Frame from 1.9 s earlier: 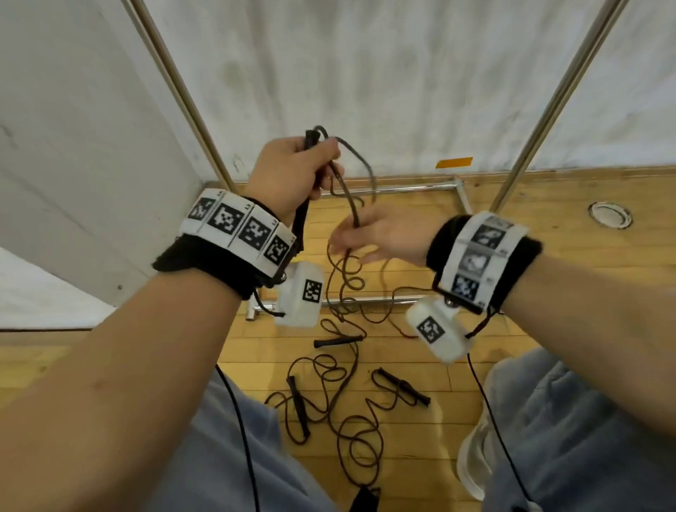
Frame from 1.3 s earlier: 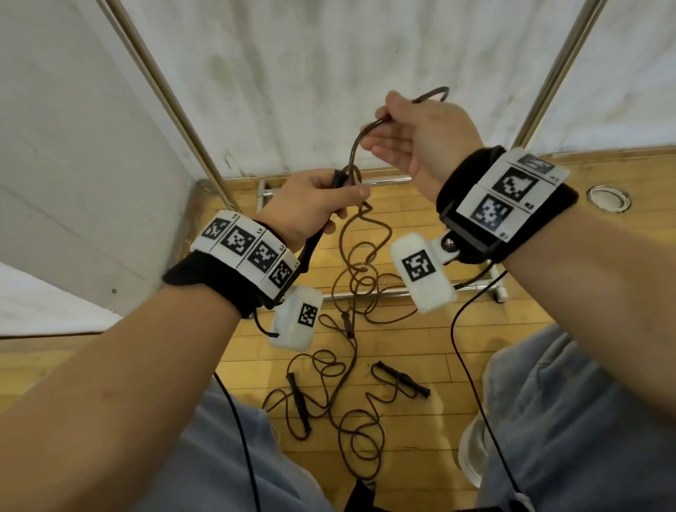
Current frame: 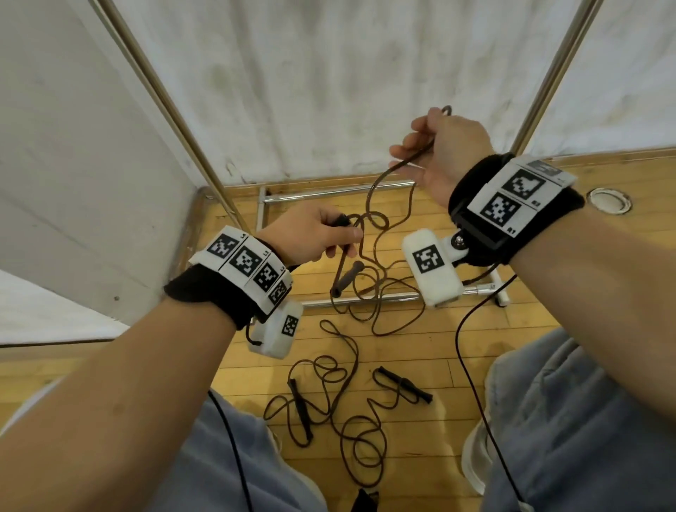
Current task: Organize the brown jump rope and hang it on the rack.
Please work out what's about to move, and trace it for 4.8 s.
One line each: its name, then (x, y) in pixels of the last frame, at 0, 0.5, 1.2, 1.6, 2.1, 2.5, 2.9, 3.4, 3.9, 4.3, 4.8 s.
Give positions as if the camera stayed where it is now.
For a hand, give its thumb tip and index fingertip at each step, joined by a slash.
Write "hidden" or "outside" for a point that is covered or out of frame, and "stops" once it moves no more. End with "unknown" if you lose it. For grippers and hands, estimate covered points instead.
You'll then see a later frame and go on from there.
brown jump rope with black handles: (361, 227) (323, 207) (327, 227) (325, 218) (327, 169) (336, 135) (285, 98) (284, 108) (301, 129) (227, 136) (338, 209)
left hand: (360, 230)/(356, 246) (318, 166)/(324, 176) (331, 234)/(326, 224) (330, 235)/(327, 224) (332, 188)/(324, 174) (334, 158)/(327, 147) (286, 116)/(291, 131) (295, 112)/(302, 123) (310, 130)/(325, 141) (241, 135)/(251, 142) (354, 235)/(319, 245)
right hand: (431, 113)/(410, 123) (326, 240)/(318, 238) (326, 172)/(343, 201) (331, 186)/(339, 221) (350, 108)/(374, 156) (375, 66)/(385, 115) (354, 113)/(347, 144) (329, 161)/(330, 180) (325, 229)/(324, 232) (318, 225)/(333, 248) (340, 177)/(349, 196)

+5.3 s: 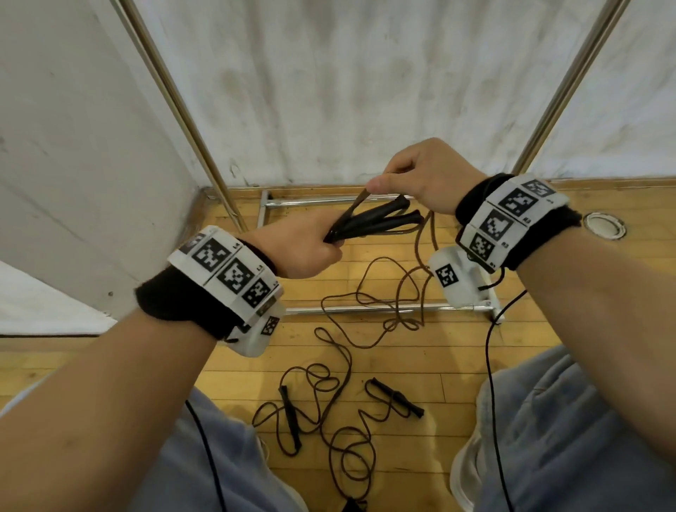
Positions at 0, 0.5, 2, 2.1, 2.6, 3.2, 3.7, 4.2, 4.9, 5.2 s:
brown jump rope with black handles: (364, 222) (325, 173) (332, 215) (341, 221) (359, 205) (309, 172) (308, 183) (330, 210) (358, 223) (343, 189)
left hand: (339, 250)/(339, 246) (325, 179)/(317, 172) (308, 231)/(305, 223) (313, 238)/(314, 229) (345, 229)/(356, 205) (313, 178)/(294, 173) (301, 195)/(288, 187) (325, 217)/(313, 214) (357, 234)/(349, 233) (345, 193)/(321, 187)
right hand: (361, 180)/(380, 194) (336, 199)/(357, 243) (338, 210)/(350, 229) (353, 191)/(364, 209) (374, 175)/(377, 198) (324, 212)/(330, 227) (339, 193)/(349, 222) (320, 220)/(333, 242) (373, 181)/(391, 204) (339, 210)/(353, 237)

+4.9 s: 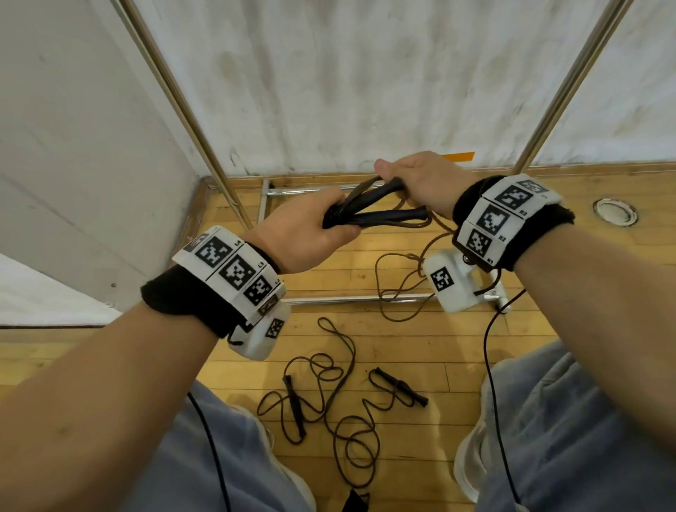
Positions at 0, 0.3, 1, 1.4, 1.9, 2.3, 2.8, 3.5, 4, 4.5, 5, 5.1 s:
brown jump rope with black handles: (361, 211) (344, 175) (353, 149) (337, 125) (325, 82) (301, 134) (381, 197) (380, 183) (333, 124) (376, 124) (300, 124) (306, 148)
left hand: (359, 223)/(351, 221) (347, 179)/(322, 174) (351, 143)/(331, 148) (334, 117)/(324, 126) (317, 73)/(308, 90) (304, 136)/(283, 138) (385, 213)/(365, 204) (379, 194)/(366, 186) (332, 133)/(321, 121) (370, 131)/(358, 134) (302, 130)/(288, 112) (308, 157)/(291, 137)
right hand: (376, 167)/(395, 191) (341, 198)/(355, 226) (344, 187)/(331, 202) (320, 181)/(356, 219) (340, 145)/(381, 178) (330, 148)/(363, 192) (379, 120)/(397, 154) (376, 151)/(399, 186) (332, 177)/(337, 200) (346, 183)/(342, 195) (338, 171)/(359, 205) (337, 176)/(371, 205)

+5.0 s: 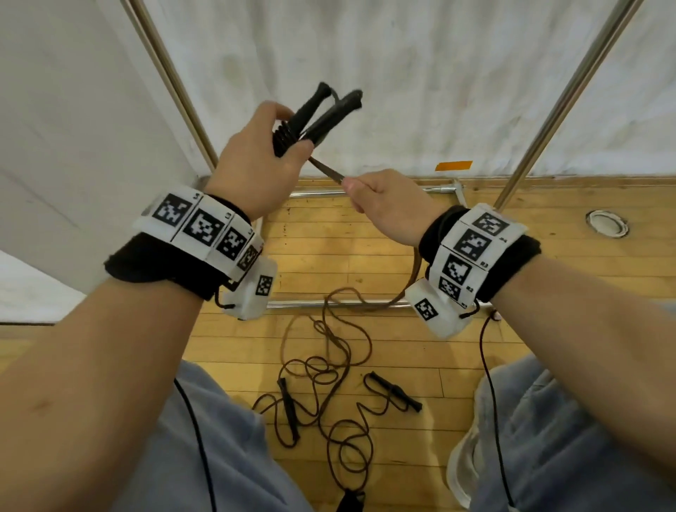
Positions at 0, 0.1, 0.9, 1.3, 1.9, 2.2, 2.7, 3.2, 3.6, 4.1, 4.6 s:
brown jump rope with black handles: (306, 129) (311, 152) (382, 219) (380, 181) (349, 133) (363, 142) (311, 157) (363, 208) (380, 207) (358, 138) (352, 128)
left hand: (308, 135)/(294, 116) (312, 161)/(296, 141) (384, 224)/(367, 222) (385, 189)/(360, 170) (345, 136)/(340, 141) (359, 142)/(347, 157) (315, 165)/(301, 141) (377, 228)/(361, 211) (386, 221)/(374, 204) (365, 150)/(354, 139) (358, 137)/(345, 132)
right hand: (342, 175)/(362, 210) (341, 181)/(374, 210) (386, 149)/(407, 176) (375, 171)/(390, 196) (359, 185)/(357, 196) (337, 223)/(329, 222) (346, 183)/(375, 212) (370, 154)/(375, 184) (378, 158)/(386, 169) (364, 165)/(363, 193) (353, 177)/(348, 198)

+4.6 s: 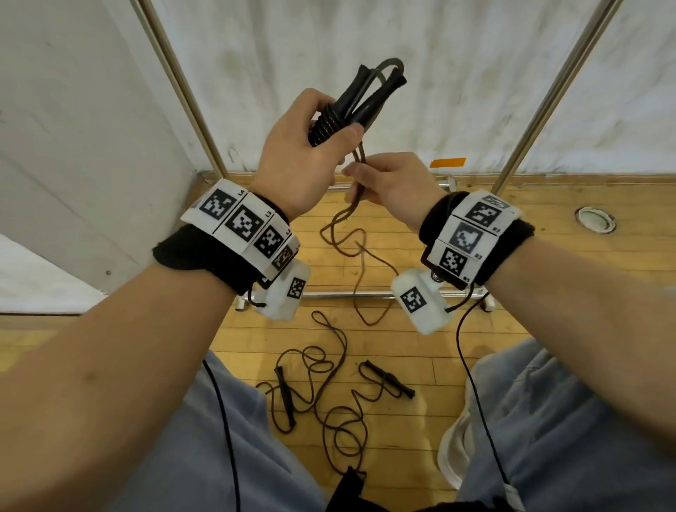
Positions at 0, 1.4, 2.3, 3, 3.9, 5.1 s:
brown jump rope with black handles: (349, 116) (379, 192) (356, 137) (309, 152) (374, 189) (323, 157)
left hand: (354, 124)/(342, 119) (386, 202)/(367, 192) (365, 142)/(355, 140) (314, 162)/(295, 143) (387, 203)/(372, 195) (333, 166)/(314, 147)
right hand: (349, 163)/(344, 184) (362, 142)/(384, 173) (355, 176)/(346, 180) (344, 175)/(361, 194) (364, 132)/(380, 170) (344, 176)/(368, 207)

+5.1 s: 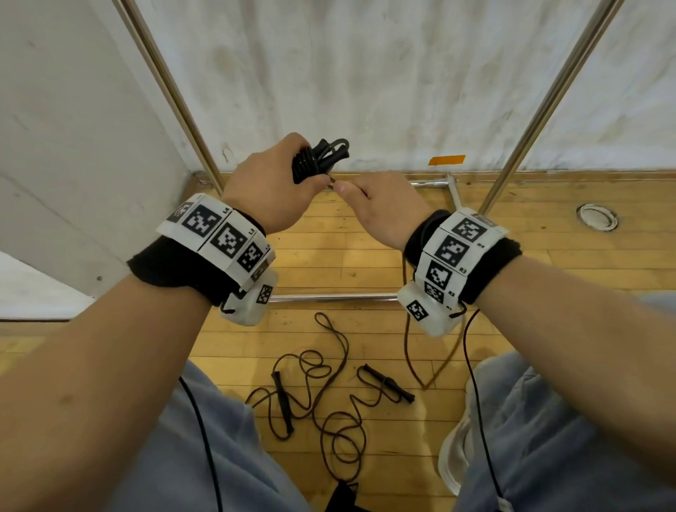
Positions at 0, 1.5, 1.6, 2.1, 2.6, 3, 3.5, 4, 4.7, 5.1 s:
brown jump rope with black handles: (315, 160) (339, 161) (339, 163) (324, 162) (316, 192) (347, 218) (355, 192) (325, 151) (332, 168) (303, 173)
left hand: (325, 169)/(306, 149) (358, 170)/(333, 162) (357, 169)/(331, 157) (338, 166)/(317, 153) (327, 201)/(308, 194) (360, 233)/(356, 216) (378, 200)/(357, 199) (344, 146)/(320, 174) (332, 175)/(315, 169) (308, 181)/(291, 175)
right hand: (337, 180)/(362, 212) (349, 181)/(336, 187) (342, 189)/(336, 195) (340, 193)/(329, 198) (348, 200)/(359, 213) (338, 189)/(346, 204) (341, 152)/(349, 176) (344, 174)/(333, 195) (343, 191)/(347, 210) (332, 196)/(351, 216)

